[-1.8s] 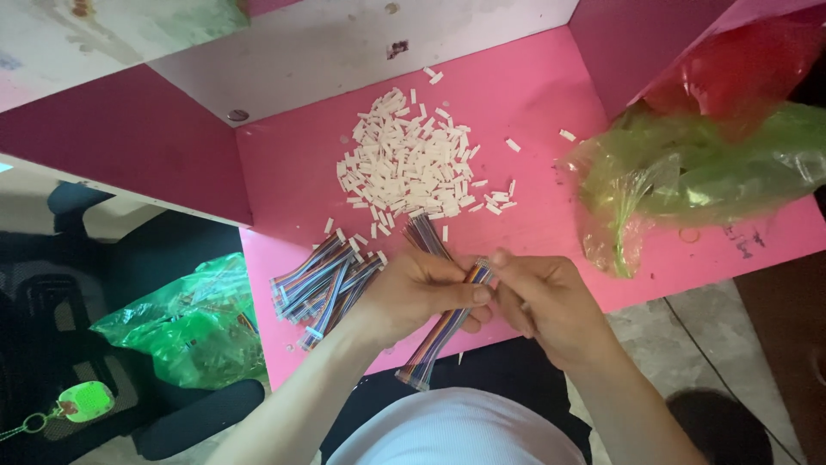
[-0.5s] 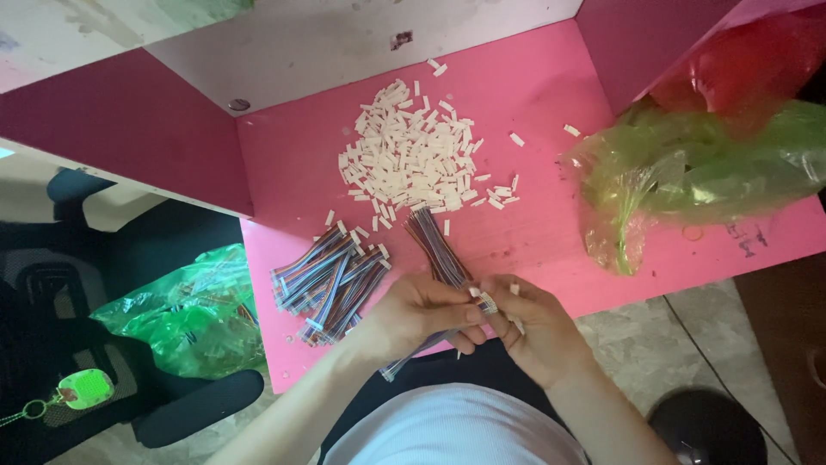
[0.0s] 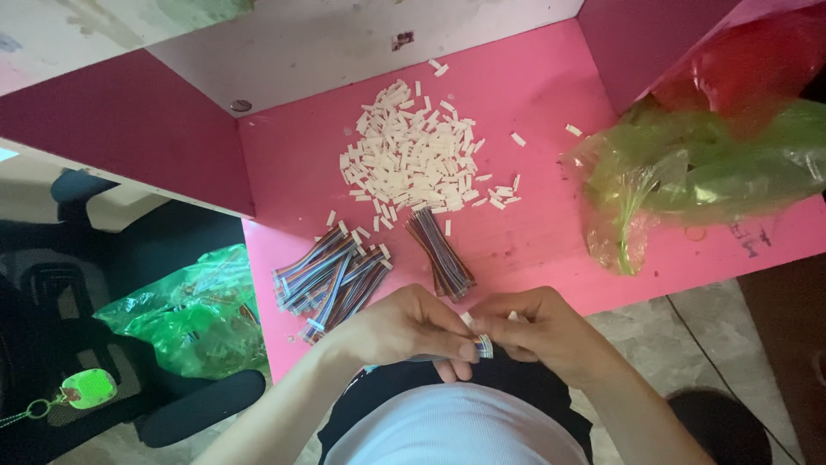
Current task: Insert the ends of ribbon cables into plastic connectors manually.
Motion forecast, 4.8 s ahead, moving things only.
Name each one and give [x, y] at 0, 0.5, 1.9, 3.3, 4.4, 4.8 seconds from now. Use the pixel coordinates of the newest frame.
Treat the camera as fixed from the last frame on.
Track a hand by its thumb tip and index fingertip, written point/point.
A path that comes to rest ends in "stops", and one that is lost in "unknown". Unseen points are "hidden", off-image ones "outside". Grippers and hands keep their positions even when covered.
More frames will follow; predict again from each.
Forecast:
multicolored ribbon cable: [423, 354] [417, 335] [415, 328] [311, 270] hidden hidden
white plastic connector: [467, 319] [489, 311] [482, 298] [344, 237] hidden hidden
multicolored ribbon cable: hidden hidden hidden [446, 261] [452, 229] [462, 238]
left hand: [467, 344]/[474, 351] [468, 322]/[472, 333] [474, 310]/[469, 322] [358, 260]/[355, 258] [454, 293]/[461, 289] [451, 287]/[458, 282]
right hand: [484, 324]/[470, 328] [503, 307]/[493, 305] [490, 303]/[485, 300] [469, 295]/[474, 294] [469, 294]/[467, 303] [468, 300]/[461, 307]

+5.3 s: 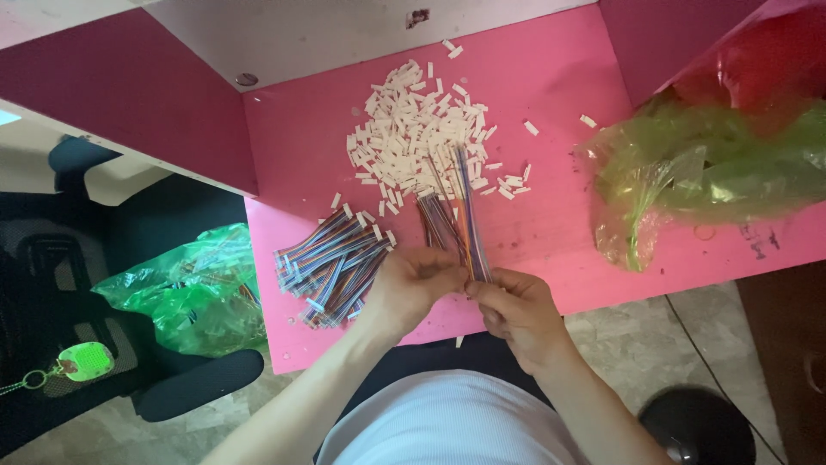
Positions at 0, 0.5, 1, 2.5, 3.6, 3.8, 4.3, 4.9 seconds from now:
multicolored ribbon cable: [467, 220] [459, 225] [444, 270] [436, 319] [427, 321] [427, 335] [424, 330] [410, 321]
white plastic connector: hidden hidden hidden hidden [478, 277] [487, 295] [484, 293] [489, 298]
left hand: [458, 274]/[464, 269] [468, 281]/[484, 287] [424, 196]/[445, 202] [470, 274]/[485, 280] [466, 286]/[478, 289] [472, 307]/[483, 312] [474, 305]/[482, 313] [472, 309]/[470, 321]
right hand: [476, 288]/[475, 297] [470, 299]/[469, 307] [464, 327]/[458, 341] [503, 248]/[510, 291] [503, 280]/[481, 256] [501, 275]/[484, 277] [495, 310]/[473, 280] [507, 296]/[493, 294]

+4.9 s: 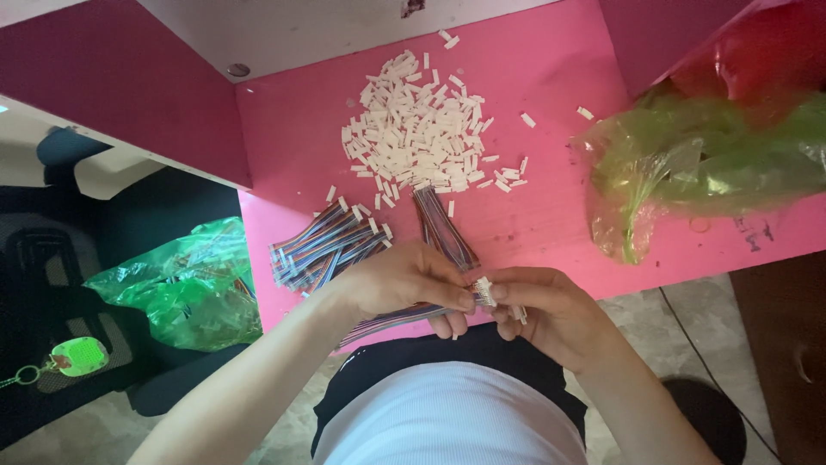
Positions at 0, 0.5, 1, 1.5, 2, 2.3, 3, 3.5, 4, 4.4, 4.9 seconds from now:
multicolored ribbon cable: [407, 314] [402, 315] [407, 312] [407, 308] [405, 310] [405, 310] [408, 312] [410, 313] [416, 315] [449, 290] [461, 279]
left hand: [468, 302]/[467, 314] [467, 305]/[464, 315] [471, 304]/[466, 313] [473, 299]/[467, 308] [468, 300]/[459, 306] [472, 297]/[463, 303] [468, 290]/[455, 292] [461, 286]/[455, 291] [473, 283]/[462, 283] [465, 277]/[461, 281] [467, 274]/[466, 270]
right hand: [504, 289]/[490, 288] [501, 295]/[482, 285] [502, 289]/[489, 286] [490, 292]/[481, 283] [486, 292]/[478, 286] [485, 291]/[478, 282] [488, 286]/[479, 282] [496, 292]/[485, 286] stops

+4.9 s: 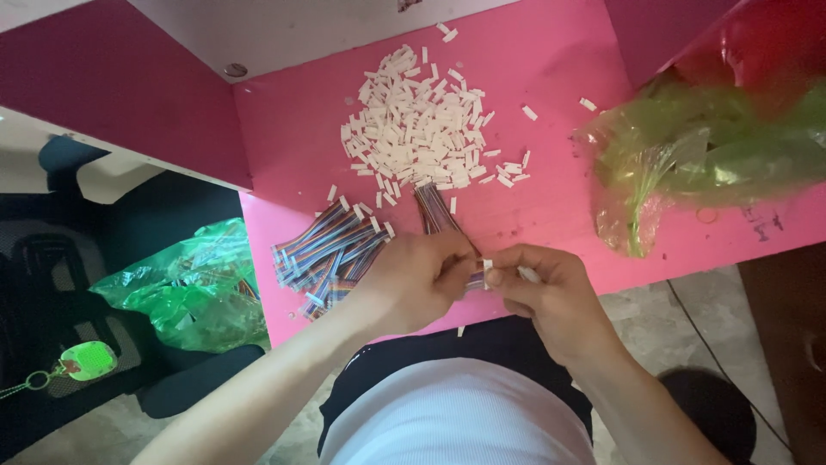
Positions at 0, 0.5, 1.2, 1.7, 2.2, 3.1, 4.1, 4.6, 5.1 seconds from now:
multicolored ribbon cable: [458, 276] [447, 277] [445, 269] [407, 267] [397, 274] [271, 224] stops
white plastic connector: [488, 271] [481, 269] [474, 266] [482, 263] [466, 265] [314, 214] stops
multicolored ribbon cable: hidden hidden hidden hidden hidden [449, 216] [451, 294] [442, 301] [434, 305]
left hand: [466, 271]/[465, 267] [471, 277]/[466, 289] [459, 277]/[449, 282] [464, 282]/[460, 266] [445, 284]/[445, 269] [452, 264]/[462, 266] [477, 259]/[493, 254] [469, 268]/[481, 272] [469, 272]/[481, 273]
right hand: [496, 282]/[487, 271] [487, 274]/[481, 271] [485, 273]/[478, 263] [495, 264]/[490, 262] [478, 266]/[468, 262] [463, 277]/[459, 285] [519, 219]/[513, 263] [499, 217]/[518, 265] [483, 220]/[467, 244]

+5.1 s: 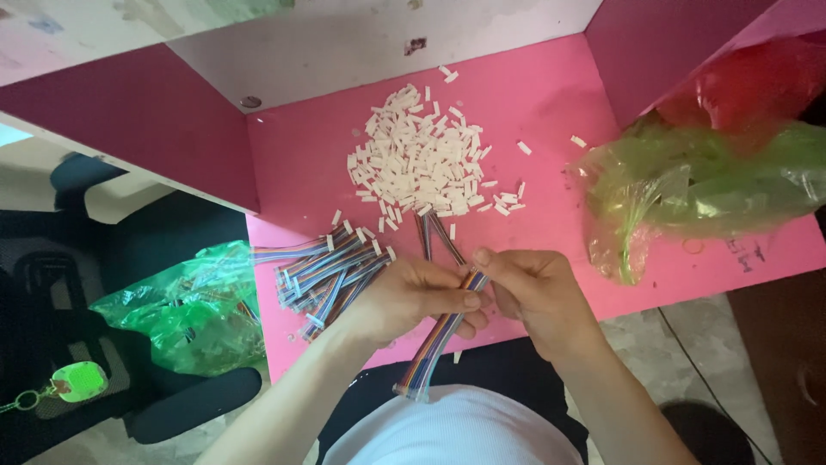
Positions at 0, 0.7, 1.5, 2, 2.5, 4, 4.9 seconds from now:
multicolored ribbon cable: [440, 333] [428, 320] [417, 337] [419, 344] [407, 333] [414, 330] [439, 301]
white plastic connector: hidden hidden [479, 285] [472, 305] [485, 314] [482, 303] [471, 293]
left hand: [474, 302]/[484, 303] [465, 275]/[475, 286] [458, 304]/[472, 314] [465, 324]/[473, 331] [463, 324]/[461, 337] [473, 319]/[476, 328] [462, 308]/[466, 307]
right hand: [486, 253]/[471, 275] [527, 262]/[516, 301] [496, 294]/[469, 287] [491, 318]/[472, 305] [503, 312]/[480, 301] [491, 312]/[482, 302] [479, 300]/[475, 293]

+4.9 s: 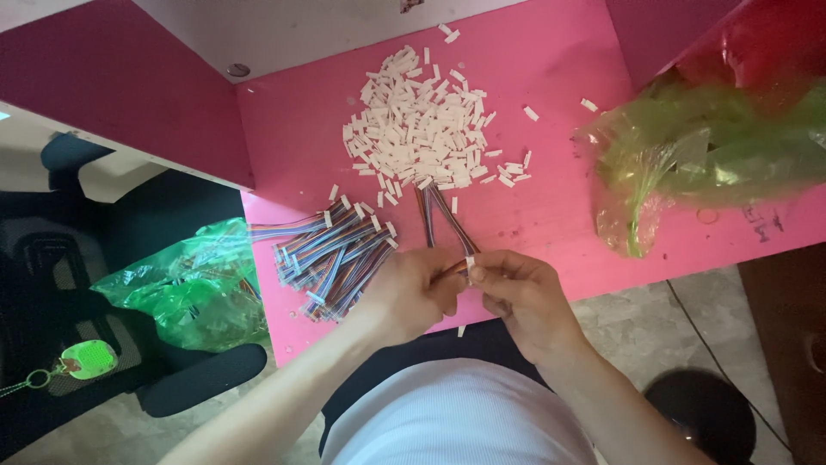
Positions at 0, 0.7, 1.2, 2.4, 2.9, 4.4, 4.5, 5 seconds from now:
multicolored ribbon cable: [436, 275] [342, 250] hidden hidden hidden hidden hidden hidden
multicolored ribbon cable: hidden [451, 225] [448, 223] [444, 201] [430, 224] [471, 308] [468, 306] [455, 300]
left hand: [459, 281]/[464, 281] [396, 231]/[395, 222] [441, 257]/[416, 250] [454, 258]/[475, 250] [431, 225]/[448, 225] [495, 254]/[508, 253] [494, 255]/[503, 252] [480, 253]/[490, 250]
right hand: [478, 273]/[474, 266] [469, 263]/[477, 260] [457, 266]/[458, 259] [473, 260]/[472, 276] [474, 286]/[466, 295] [528, 217]/[532, 264] [526, 217]/[521, 264] [505, 210]/[526, 258]

